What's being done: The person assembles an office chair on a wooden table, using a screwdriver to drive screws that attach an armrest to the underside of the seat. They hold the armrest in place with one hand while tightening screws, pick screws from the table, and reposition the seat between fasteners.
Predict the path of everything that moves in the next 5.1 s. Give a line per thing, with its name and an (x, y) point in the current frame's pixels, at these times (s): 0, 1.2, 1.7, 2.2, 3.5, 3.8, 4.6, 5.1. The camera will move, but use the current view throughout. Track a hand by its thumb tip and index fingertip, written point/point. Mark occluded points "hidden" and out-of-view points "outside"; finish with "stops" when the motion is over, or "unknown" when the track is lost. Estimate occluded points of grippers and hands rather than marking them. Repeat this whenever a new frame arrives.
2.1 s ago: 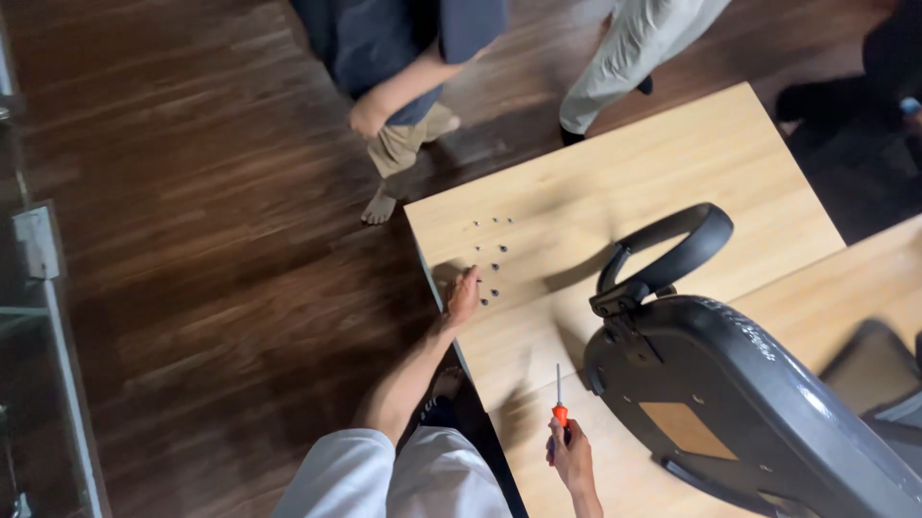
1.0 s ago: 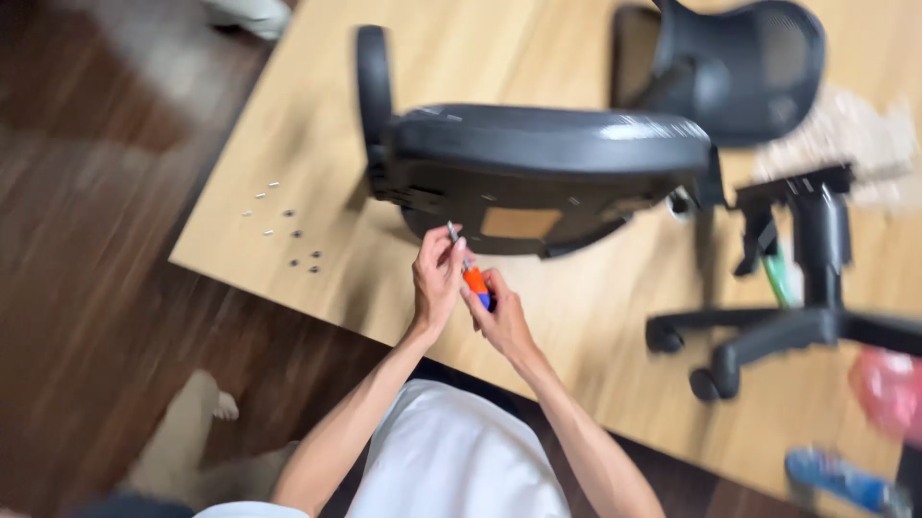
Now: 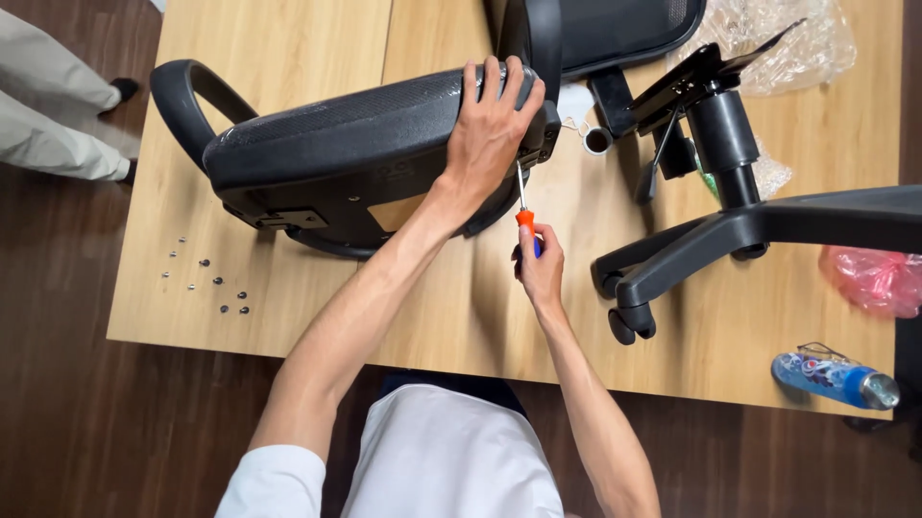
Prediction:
black chair seat: (375, 158) (350, 153) (350, 153) (338, 167) (359, 162) (357, 162) (351, 162) (346, 159)
left hand: (504, 115)/(532, 72) (484, 120)/(520, 91) (492, 125)/(522, 97) (500, 136)/(528, 98) (514, 127)/(518, 112) (512, 128)/(519, 111) (514, 121)/(517, 109) (514, 120)/(517, 107)
right hand: (524, 224)/(521, 229) (534, 219)/(519, 231) (531, 217)/(542, 227) (524, 228)/(533, 232) (528, 223)/(552, 225) (524, 230)/(548, 232) stops

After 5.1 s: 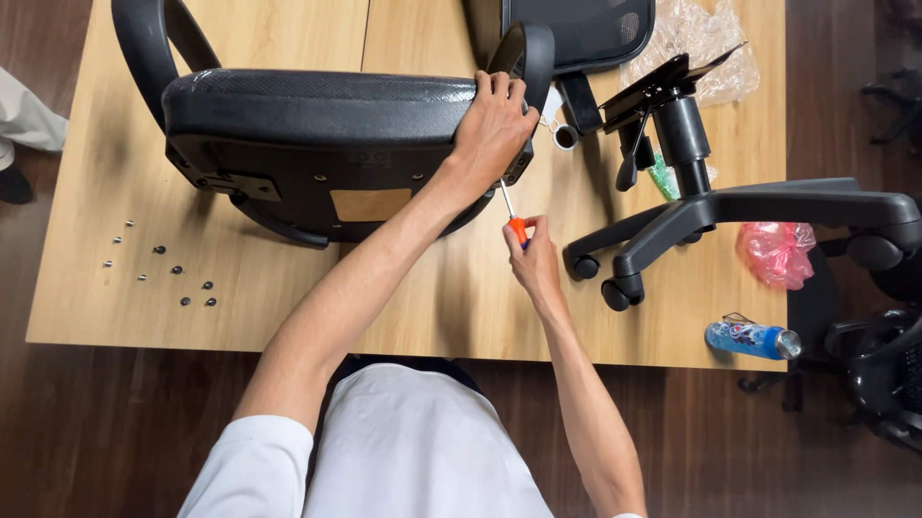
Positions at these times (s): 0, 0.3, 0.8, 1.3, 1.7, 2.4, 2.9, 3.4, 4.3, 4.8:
orange and blue screwdriver: (516, 226) (515, 227) (516, 225) (515, 225) (509, 231) (436, 296) (348, 330) (359, 319) (466, 246) (467, 244)
small black screw: hidden hidden hidden (500, 175) (490, 183) (385, 261) (239, 342) (231, 331) (213, 302) (213, 302)
left hand: (508, 126)/(511, 114) (506, 126)/(513, 114) (515, 133)/(526, 117) (494, 180)/(504, 178) (487, 178)/(495, 181) (388, 257)/(392, 264) (258, 334)/(262, 335) (195, 343)/(188, 345) (498, 156)/(509, 130) (459, 157)/(476, 117)
right hand: (508, 227)/(521, 230) (505, 230)/(524, 232) (509, 227)/(524, 231) (507, 231)/(521, 233) (503, 238)/(517, 238) (432, 305)/(442, 300) (350, 340)/(361, 329) (358, 329)/(370, 322) (468, 251)/(465, 255) (470, 248)/(465, 255)

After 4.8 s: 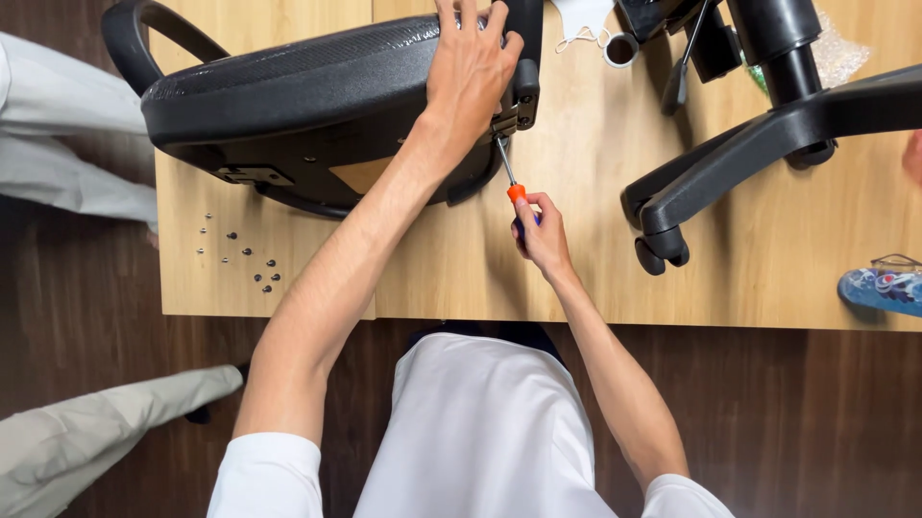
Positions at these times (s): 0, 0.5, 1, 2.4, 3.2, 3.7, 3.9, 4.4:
black loop armrest: (526, 32) (526, 32) (526, 32) (526, 32) (551, 31) stops
left hand: (485, 94)/(495, 37) (482, 78)/(491, 61) (484, 81)/(491, 67) (489, 82)/(501, 52) (496, 84)/(500, 34) (509, 84)/(499, 40) stops

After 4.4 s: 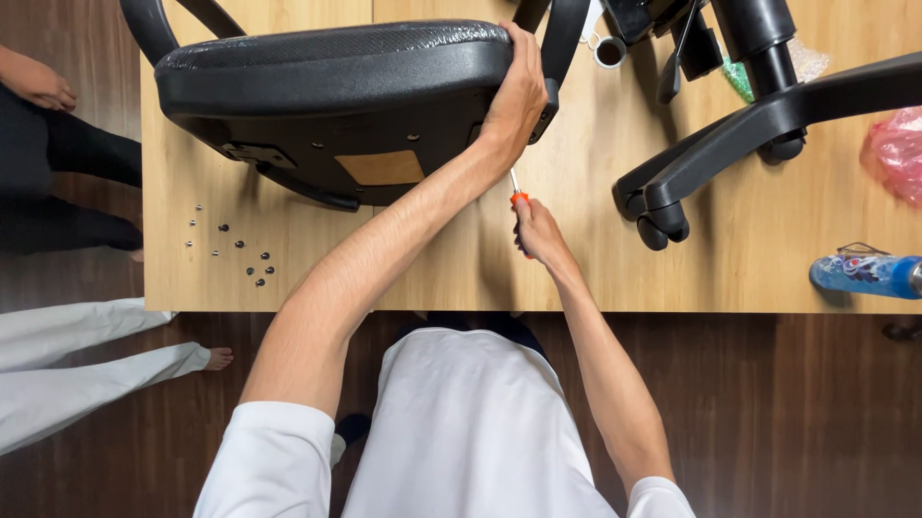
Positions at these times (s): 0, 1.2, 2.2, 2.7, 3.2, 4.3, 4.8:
orange and blue screwdriver: (519, 199) (524, 202) (526, 200) (533, 197) (547, 186) (563, 172) (494, 200)
black chair seat: (340, 111) (343, 111) (347, 100) (371, 82) (430, 67) outside outside
black loop armrest: (562, 35) (580, 23) (597, 32) (614, 44) (587, 29) stops
small black screw: hidden hidden hidden hidden hidden (522, 127) (406, 217)
left hand: (516, 88)/(507, 50) (528, 101)/(518, 68) (529, 108)/(526, 68) (535, 127)/(535, 109) (522, 149)/(514, 126) (525, 148)/(529, 141) (419, 229)/(421, 217)
right hand: (515, 197)/(518, 212) (515, 201)/(523, 208) (512, 202)/(531, 204) (520, 199)/(533, 199) (536, 188)/(547, 188) (551, 171)/(562, 174) (484, 205)/(495, 202)

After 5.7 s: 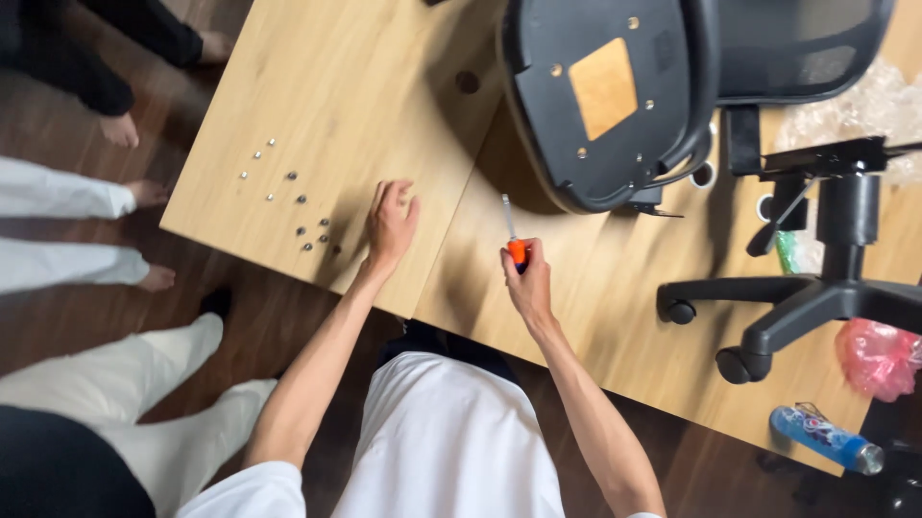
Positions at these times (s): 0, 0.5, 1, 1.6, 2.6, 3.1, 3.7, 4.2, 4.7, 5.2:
orange and blue screwdriver: (516, 249) (587, 233) (604, 190) (557, 120) (542, 83) (537, 70) (542, 66) (569, 68) (560, 72) (636, 88)
black chair seat: (612, 79) (624, 31) (546, 80) (511, 134) (500, 141) (505, 145) (518, 150) (521, 155) (514, 156) (517, 102)
left hand: (420, 197)/(410, 182) (536, 53)/(477, 29) (463, 133)/(413, 112) (438, 166)/(391, 134) (468, 72)/(449, 48) (476, 74)/(446, 50) (488, 81)/(456, 80) (491, 81)/(458, 76) (494, 79)/(463, 65) (529, 44)/outside
right hand: (503, 250)/(514, 249) (572, 231)/(583, 235) (590, 188)/(594, 187) (559, 135)/(565, 120) (550, 95)/(571, 71) (541, 68)/(572, 57) (551, 77)/(560, 48) (573, 81)/(589, 79) (585, 65)/(591, 54) (624, 108)/(637, 108)

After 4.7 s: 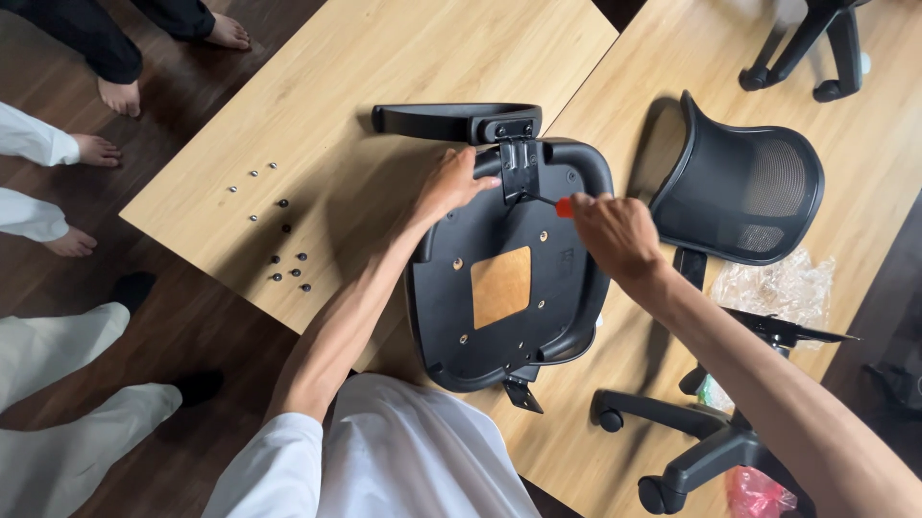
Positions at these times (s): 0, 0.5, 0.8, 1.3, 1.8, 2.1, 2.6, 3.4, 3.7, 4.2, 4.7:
orange and blue screwdriver: (566, 207) (628, 249) (604, 269) (566, 300) (575, 300) (581, 295) (585, 299) (590, 309) (582, 311) (588, 307) (591, 306)
black chair seat: (510, 265) (549, 241) (574, 215) (588, 220) (582, 224) (577, 216) (587, 218) (590, 225) (602, 227) (608, 223) (613, 225)
left hand: (501, 183)/(476, 159) (560, 184)/(541, 130) (575, 187)/(567, 132) (572, 221)/(588, 167) (564, 217)/(595, 167) (556, 216)/(583, 161) (558, 221)/(587, 171) (546, 223)/(606, 143) (547, 244)/(637, 173) (548, 232)/(642, 166) (550, 238)/(647, 171)
right hand: (589, 212)/(595, 204) (616, 263)/(621, 263) (596, 276)/(581, 286) (551, 302)/(550, 315) (560, 298)/(561, 311) (573, 296)/(584, 313) (581, 298)/(578, 311) (577, 310)/(594, 315) (575, 314)/(578, 324) (576, 309)/(595, 311) (582, 310)/(592, 318)

